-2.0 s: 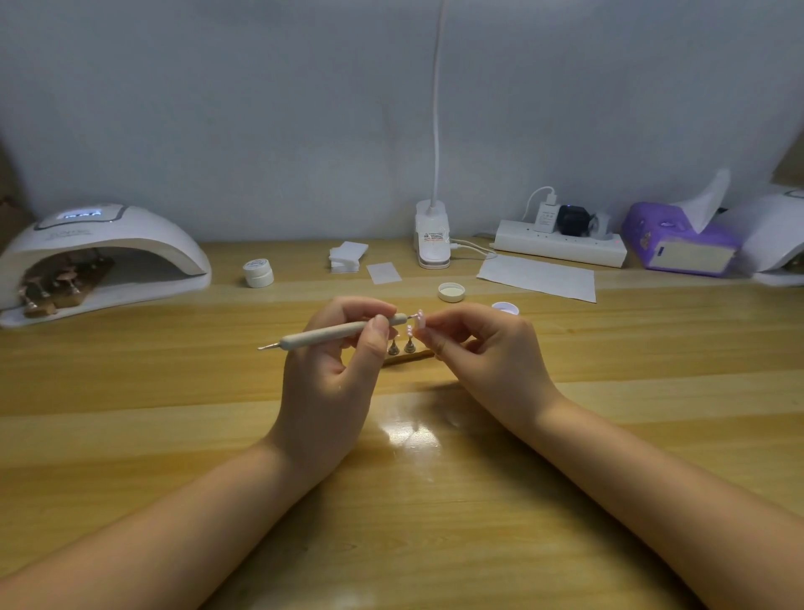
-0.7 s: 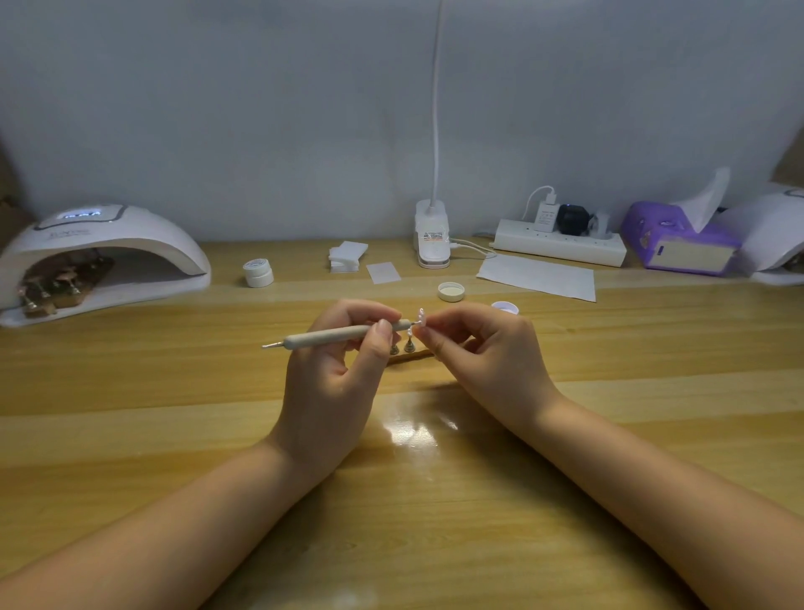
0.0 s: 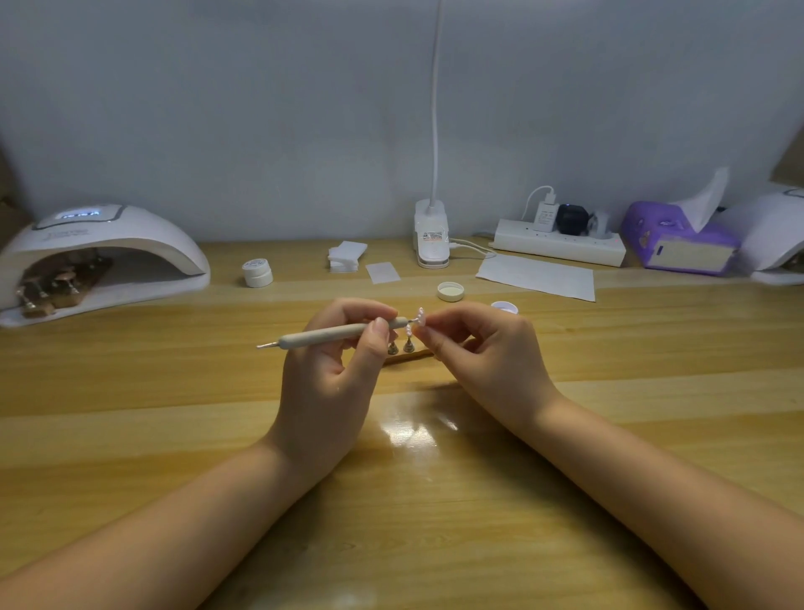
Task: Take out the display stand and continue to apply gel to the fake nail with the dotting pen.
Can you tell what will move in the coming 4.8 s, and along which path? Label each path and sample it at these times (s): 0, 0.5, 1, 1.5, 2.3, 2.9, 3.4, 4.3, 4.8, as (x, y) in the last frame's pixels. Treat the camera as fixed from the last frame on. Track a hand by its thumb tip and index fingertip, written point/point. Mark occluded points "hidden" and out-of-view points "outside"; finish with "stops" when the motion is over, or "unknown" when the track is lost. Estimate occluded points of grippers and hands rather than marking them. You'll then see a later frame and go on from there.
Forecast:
left hand: (385, 320)/(395, 313) (385, 321)/(397, 314) (381, 320)/(395, 313) (381, 321)/(395, 313) (382, 320)/(396, 310) (379, 317)/(393, 311) (385, 321)/(394, 315) (381, 319)/(395, 312) (370, 312)/(382, 301)

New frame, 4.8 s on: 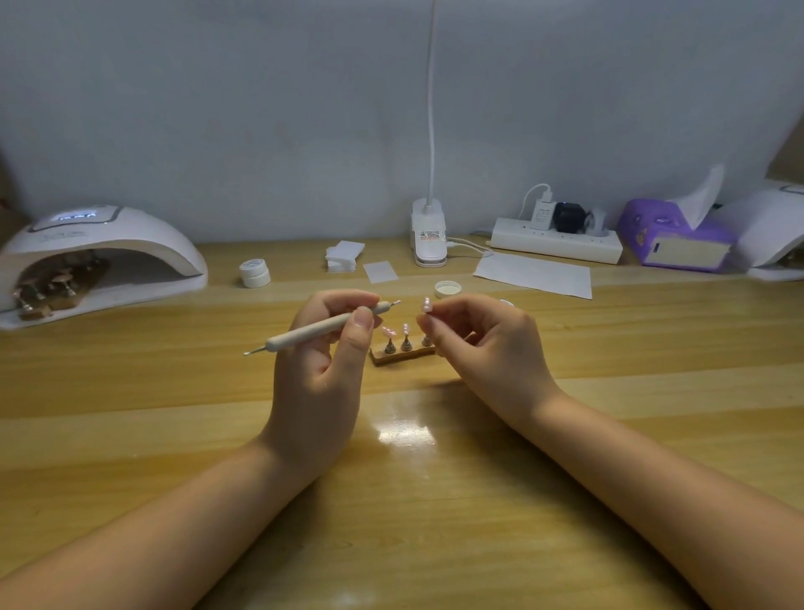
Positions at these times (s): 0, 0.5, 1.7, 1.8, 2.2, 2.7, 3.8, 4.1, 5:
white dotting pen: (324, 327) (326, 326) (329, 328) (329, 328) (330, 329) (330, 319) (316, 306) (318, 313) (316, 297)
small metal stand with pink fake nail: (427, 311) (451, 303) (442, 334) stops
open white gel jar: (500, 308) (500, 308) (500, 308) (500, 308) (500, 312) (440, 305) (414, 317) stops
left hand: (367, 311)/(379, 300) (367, 310)/(379, 300) (371, 315)/(384, 305) (372, 315)/(385, 305) (373, 316)/(385, 306) (375, 308)/(387, 298) (359, 291)/(373, 285) (365, 298)/(376, 289) (326, 262)/(364, 293)
right hand: (423, 323)/(422, 311) (446, 308)/(444, 307) (494, 321)/(528, 274) (492, 325)/(523, 271) (491, 319)/(516, 261) (432, 330)/(449, 237) (407, 341)/(430, 253) (402, 337)/(435, 250) (397, 340)/(435, 253)

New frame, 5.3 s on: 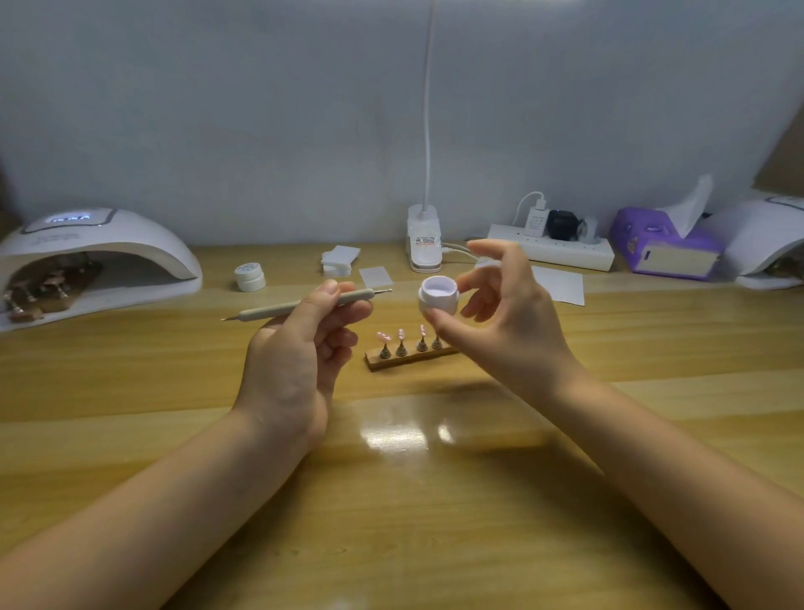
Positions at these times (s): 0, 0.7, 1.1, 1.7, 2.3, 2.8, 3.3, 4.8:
white dotting pen: (308, 304) (344, 339) (333, 335) stops
small metal stand with pink fake nail: (455, 334) (455, 334) (455, 334) (456, 330) (458, 320) (413, 337) stops
open white gel jar: (438, 296) (498, 317) stops
left hand: (336, 282)/(361, 290) (387, 325)/(397, 307) (373, 322)/(385, 304) (364, 318)/(378, 304) (367, 319)/(382, 304) (363, 311)/(378, 310) (373, 320)/(387, 317) (371, 319)/(387, 320)
right hand: (422, 312)/(465, 242) (487, 321)/(522, 272) (469, 317)/(485, 327) (453, 324)/(448, 327) (455, 322)/(452, 321) (411, 333)/(409, 337) (409, 338)/(405, 336) (408, 339)/(403, 332)

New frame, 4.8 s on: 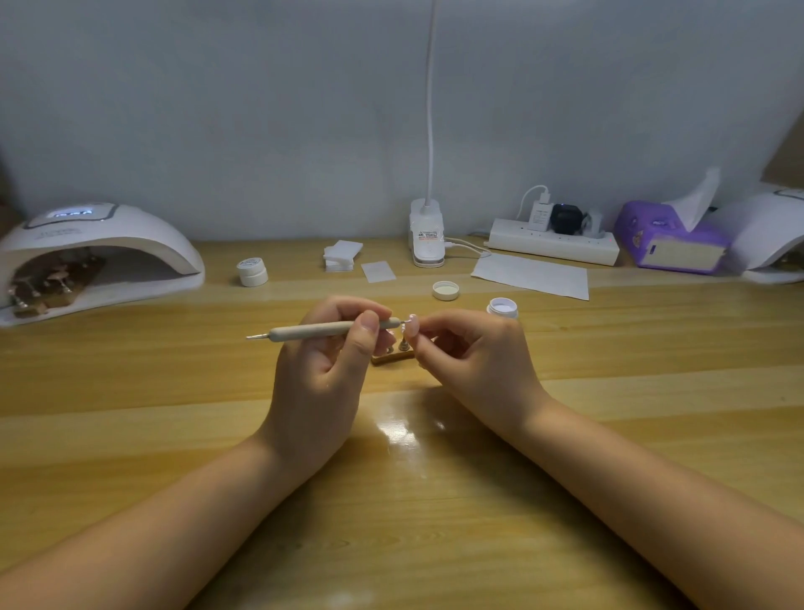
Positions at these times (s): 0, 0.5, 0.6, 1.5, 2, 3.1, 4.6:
white dotting pen: (329, 330) (329, 330) (328, 329) (330, 331) (323, 327) (323, 328) (327, 296)
small metal stand with pink fake nail: (413, 331) (414, 331) (413, 331) (414, 328) (418, 325) (458, 326) (458, 329)
open white gel jar: (502, 308) (502, 308) (502, 308) (502, 308) (502, 308) (502, 308) (407, 323)
left hand: (373, 313)/(389, 314) (371, 314)/(388, 314) (371, 314)/(388, 314) (371, 316)/(390, 316) (365, 309)/(382, 310) (364, 312)/(380, 308) (379, 286)/(377, 297)
right hand: (411, 334)/(406, 326) (411, 333)/(406, 324) (412, 334)/(405, 324) (413, 333)/(407, 322) (417, 327)/(411, 322) (455, 321)/(457, 324) (401, 347)/(414, 260)

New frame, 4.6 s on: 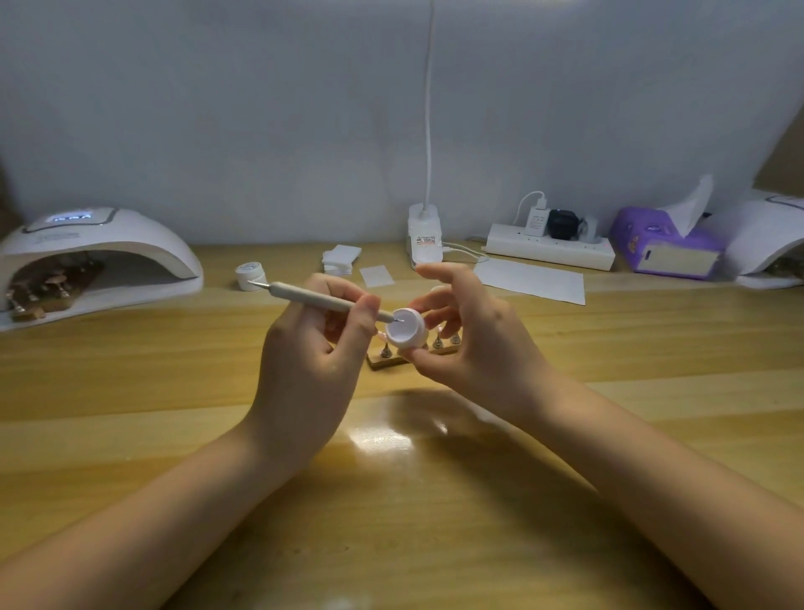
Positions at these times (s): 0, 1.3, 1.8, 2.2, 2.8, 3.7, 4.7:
white dotting pen: (327, 302) (306, 266) (328, 310) (331, 320) (320, 322) (312, 321) (331, 338)
small metal stand with pink fake nail: (455, 337) (455, 337) (455, 337) (455, 337) (459, 330) (425, 332) (415, 334)
open white gel jar: (406, 328) (405, 328) (496, 300) (506, 311) stops
left hand: (378, 292)/(377, 303) (332, 242)/(346, 256) (362, 304)/(372, 286) (363, 315)/(373, 298) (347, 309)/(362, 300) (368, 309)/(371, 312) (382, 325)/(395, 319)
right hand: (400, 352)/(413, 266) (389, 353)/(423, 264) (481, 305)/(524, 256) (494, 307)/(515, 274) (446, 333)/(448, 326) (420, 335)/(419, 333) (413, 338)/(411, 329)

